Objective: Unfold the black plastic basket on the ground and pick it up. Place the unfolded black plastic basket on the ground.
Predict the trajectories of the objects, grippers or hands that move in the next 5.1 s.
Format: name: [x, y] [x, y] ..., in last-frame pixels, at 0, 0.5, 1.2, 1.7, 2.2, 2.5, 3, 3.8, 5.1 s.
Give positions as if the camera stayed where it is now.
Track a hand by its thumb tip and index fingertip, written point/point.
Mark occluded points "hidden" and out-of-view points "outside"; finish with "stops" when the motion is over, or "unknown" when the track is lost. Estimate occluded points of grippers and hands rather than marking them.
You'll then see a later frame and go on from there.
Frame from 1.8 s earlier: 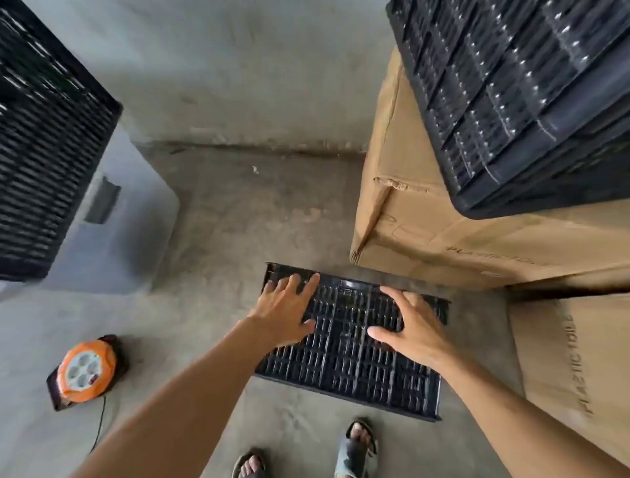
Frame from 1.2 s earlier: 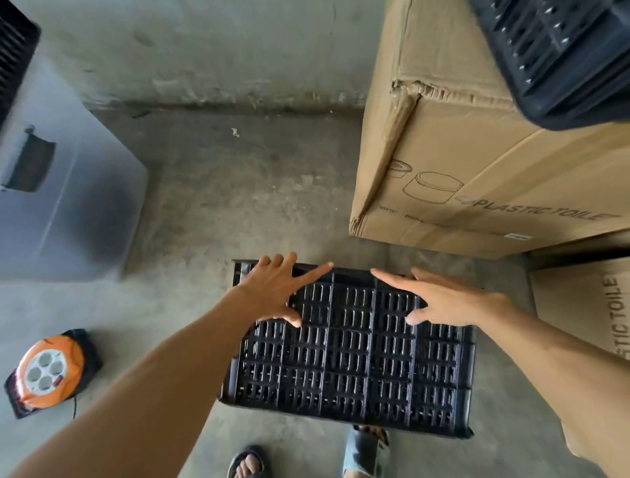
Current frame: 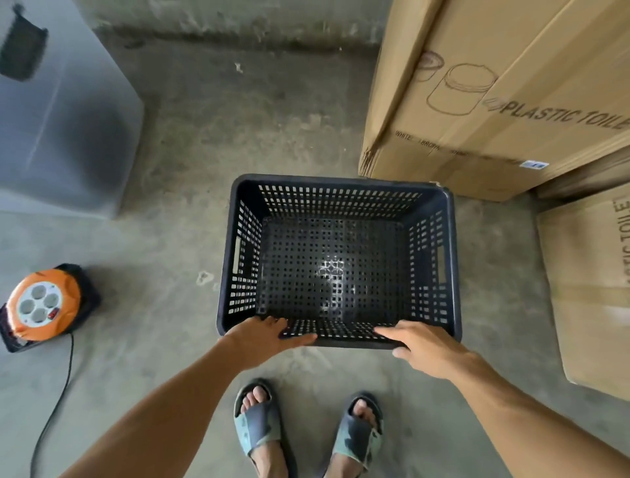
black plastic basket: outside outside outside outside outside outside outside outside [329, 210]
left hand: [270, 342]/[313, 327] [234, 297]/[224, 245] [262, 302]/[249, 268] unknown
right hand: [395, 345]/[372, 324] [447, 306]/[456, 253] [392, 287]/[404, 251] outside unknown

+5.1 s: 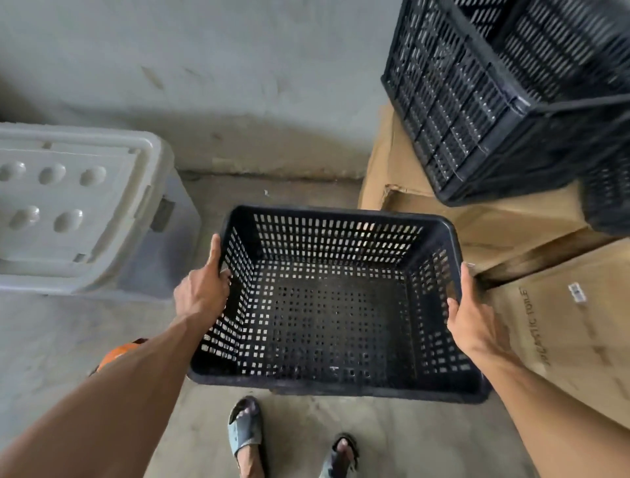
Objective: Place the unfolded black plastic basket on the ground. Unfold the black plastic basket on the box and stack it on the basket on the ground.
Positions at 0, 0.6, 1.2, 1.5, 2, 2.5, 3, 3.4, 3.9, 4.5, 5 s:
black plastic basket: [337, 304] [360, 312] [355, 332] [353, 332] [352, 312] stops
black plastic basket: [507, 94] [507, 94] [507, 94] [507, 94] [507, 94] [507, 94] [507, 94] [507, 94] [507, 94] outside outside
left hand: [222, 267]/[211, 230] [276, 286]/[271, 256] [262, 316]/[252, 287] [261, 317]/[252, 287] [281, 312]/[256, 283] [286, 312]/[267, 284] [287, 362]/[277, 318] [370, 300]/[358, 250] [501, 121]/[516, 46] [520, 104]/[519, 82] [514, 111]/[515, 105]
right hand: [453, 297]/[472, 262] [461, 325]/[477, 300] [452, 329]/[464, 304] [451, 329]/[465, 304] [449, 321]/[467, 298] [454, 320]/[478, 297] [447, 346]/[461, 319] [544, 299]/[560, 259] outside [596, 107]/outside outside

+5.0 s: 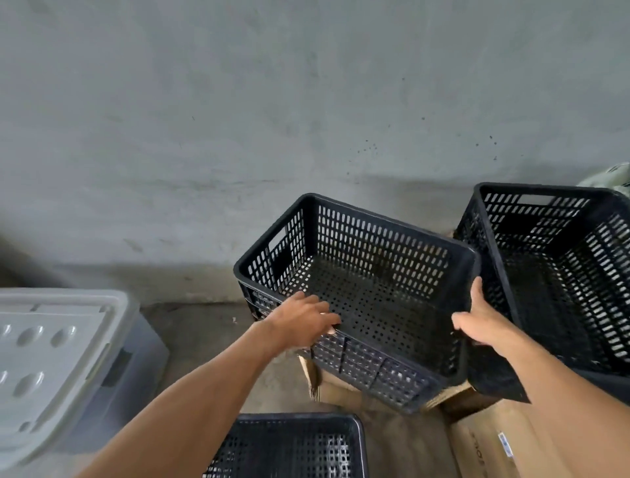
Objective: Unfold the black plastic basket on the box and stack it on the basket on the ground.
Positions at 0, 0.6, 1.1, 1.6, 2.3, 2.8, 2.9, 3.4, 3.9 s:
black plastic basket: [362, 301] [345, 305] [346, 297] [346, 380] [316, 434] [297, 433] [294, 434] [293, 420] [293, 415]
left hand: [331, 330]/[340, 318] [253, 283]/[238, 247] [245, 291]/[236, 256] [190, 375]/[184, 331] [149, 441]/[144, 399] outside outside outside outside
right hand: [455, 319]/[480, 273] [449, 290]/[458, 262] [453, 306]/[464, 270] [456, 475]/[477, 425] outside outside outside outside outside/[381, 477]

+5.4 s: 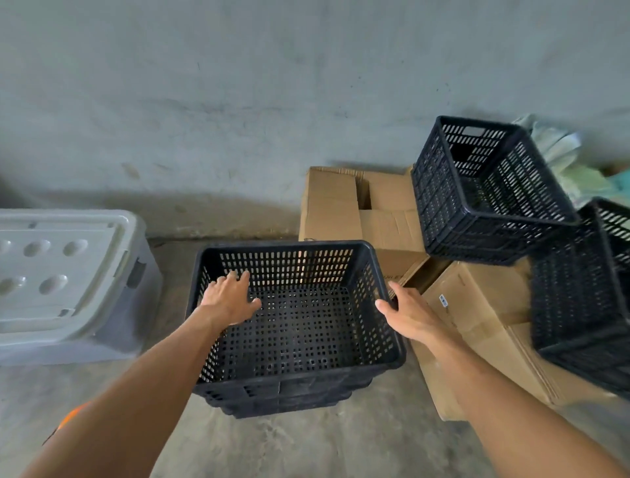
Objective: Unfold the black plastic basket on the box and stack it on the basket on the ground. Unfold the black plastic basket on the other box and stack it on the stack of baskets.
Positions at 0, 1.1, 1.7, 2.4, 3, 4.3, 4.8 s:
black plastic basket: [487, 189] [525, 166] [526, 182] [498, 195] [496, 189] [325, 225] [317, 274]
left hand: [260, 300]/[245, 275] [456, 199]/[469, 185] [473, 204]/[476, 200] [432, 181]/[425, 152] [411, 169]/[413, 144] [199, 191]/[202, 149] [157, 254]/[155, 203]
right hand: [378, 299]/[390, 280] [512, 209]/[544, 233] [549, 240]/[558, 232] [561, 219]/[579, 205] [565, 221]/[583, 203] [438, 225]/[448, 182] [433, 249]/[438, 201]

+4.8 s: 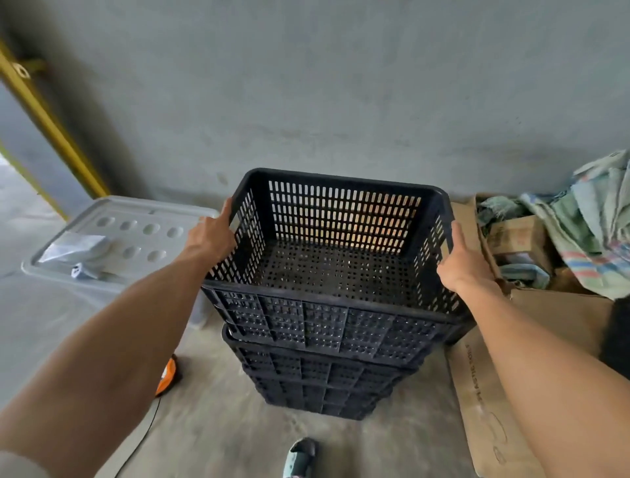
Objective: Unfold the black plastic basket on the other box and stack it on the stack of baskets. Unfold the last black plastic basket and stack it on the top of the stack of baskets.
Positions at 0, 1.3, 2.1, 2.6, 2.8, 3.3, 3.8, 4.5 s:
black plastic basket: [617, 335] [617, 335] [617, 335] [617, 335] [617, 335] [617, 335] [617, 335] outside
left hand: [225, 230]/[230, 195] [214, 237]/[218, 201] [255, 182]/[235, 150] [251, 218]/[239, 190] [267, 229]/[266, 204] [446, 217]/[444, 190] outside outside
right hand: [448, 262]/[458, 220] [434, 259]/[448, 226] [436, 202]/[467, 183] [421, 251]/[438, 233] [418, 263]/[435, 237] [617, 302]/outside outside outside

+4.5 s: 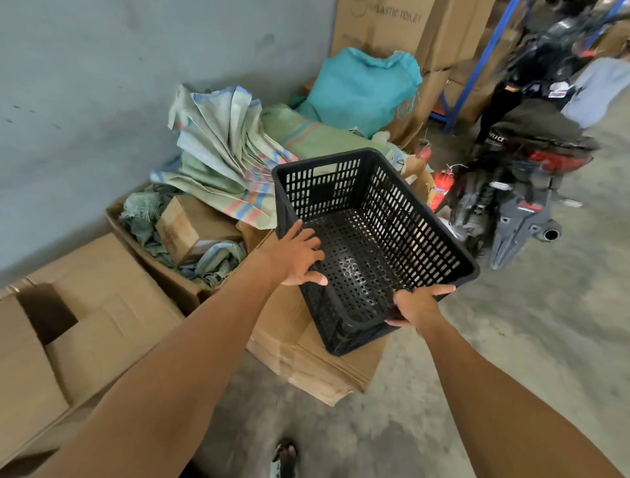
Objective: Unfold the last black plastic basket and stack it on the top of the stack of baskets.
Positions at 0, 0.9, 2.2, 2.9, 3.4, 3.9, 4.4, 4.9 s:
black plastic basket: [366, 248] [328, 293] hidden hidden hidden hidden hidden hidden
left hand: [327, 281]/[320, 258] [234, 283]/[212, 241] outside unknown
right hand: [399, 298]/[450, 286] [423, 288]/[431, 251] [406, 188]/[420, 77] unknown

